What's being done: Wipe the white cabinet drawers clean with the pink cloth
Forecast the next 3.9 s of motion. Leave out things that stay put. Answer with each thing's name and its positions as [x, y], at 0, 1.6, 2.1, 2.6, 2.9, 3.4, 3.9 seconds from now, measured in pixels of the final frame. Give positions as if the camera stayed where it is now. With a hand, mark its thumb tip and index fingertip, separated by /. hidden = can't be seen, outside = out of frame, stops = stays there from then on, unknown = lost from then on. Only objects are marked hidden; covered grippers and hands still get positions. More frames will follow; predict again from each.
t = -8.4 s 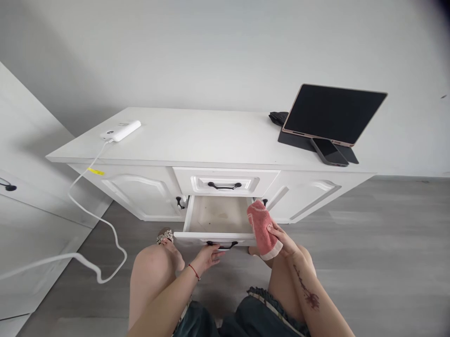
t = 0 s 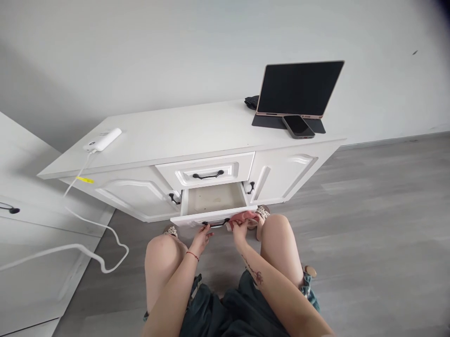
pink cloth with white trim: [243, 220] [204, 228] [210, 232] [228, 227] [239, 224] [239, 221] [232, 245]
left hand: [210, 223]/[209, 228] [188, 234]/[189, 230] [201, 225]/[204, 224] [205, 225]/[208, 223] [206, 225]/[207, 224] [208, 225]/[207, 225] [213, 221]/[210, 222]
right hand: [234, 217]/[238, 213] [199, 239]/[196, 239] [208, 240]/[207, 246] unknown

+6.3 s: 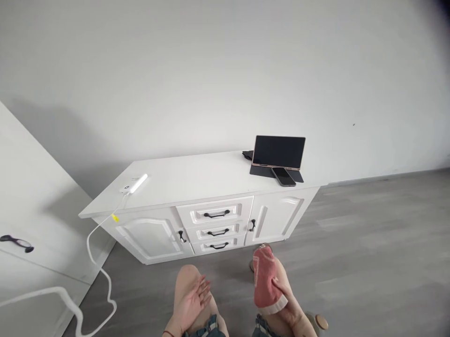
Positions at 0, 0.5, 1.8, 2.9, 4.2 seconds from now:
pink cloth with white trim: [251, 286] [244, 287] [243, 269] [248, 257] [195, 246]
white top drawer with black handle: [216, 213] [216, 213] [216, 213] [219, 230] [223, 259]
left hand: [199, 283]/[202, 277] [212, 292]/[215, 287] [220, 254]/[226, 254] [218, 233]/[219, 236] [219, 263]/[217, 271]

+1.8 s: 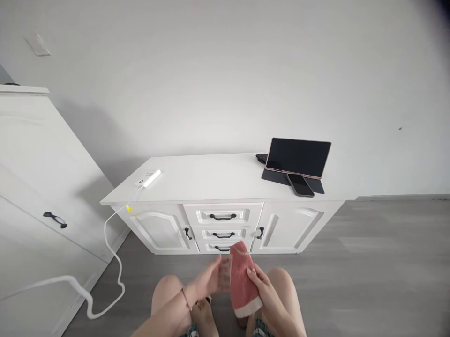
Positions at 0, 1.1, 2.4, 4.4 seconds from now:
pink cloth with white trim: [243, 279] [249, 268] [198, 245] [205, 222]
white top drawer with black handle: [223, 215] [224, 233] [224, 264] [223, 267]
left hand: [221, 259]/[227, 260] [221, 236]/[223, 239] [219, 268]/[217, 275] [219, 271]/[216, 280]
right hand: [249, 271]/[242, 264] [255, 258]/[250, 252] [207, 255]/[192, 249] [215, 227]/[204, 225]

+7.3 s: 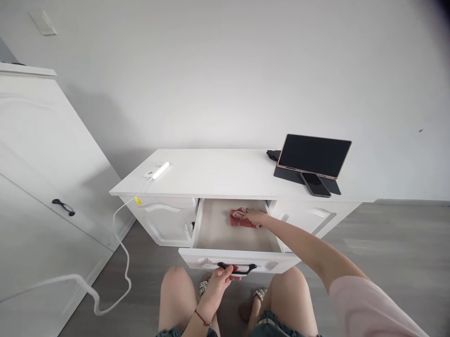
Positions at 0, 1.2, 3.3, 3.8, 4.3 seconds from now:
pink cloth with white trim: [241, 218] [249, 242] [216, 246] [251, 247] [264, 250]
right hand: [253, 224]/[240, 221] [257, 253]/[251, 253] [224, 265]/[213, 249] [263, 266]/[247, 246] [273, 268]/[263, 252]

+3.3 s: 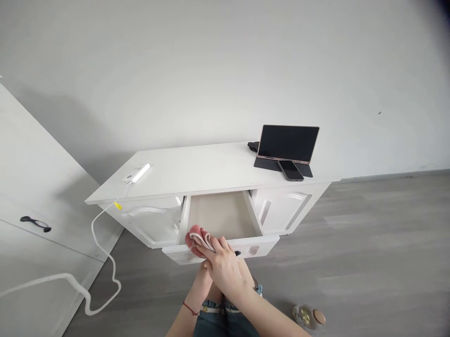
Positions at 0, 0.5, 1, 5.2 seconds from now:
pink cloth with white trim: [198, 241] [231, 237] [244, 237] [208, 258]
right hand: [207, 257]/[195, 243] [243, 252]/[227, 236] [253, 252]/[242, 239] [223, 265]/[212, 259]

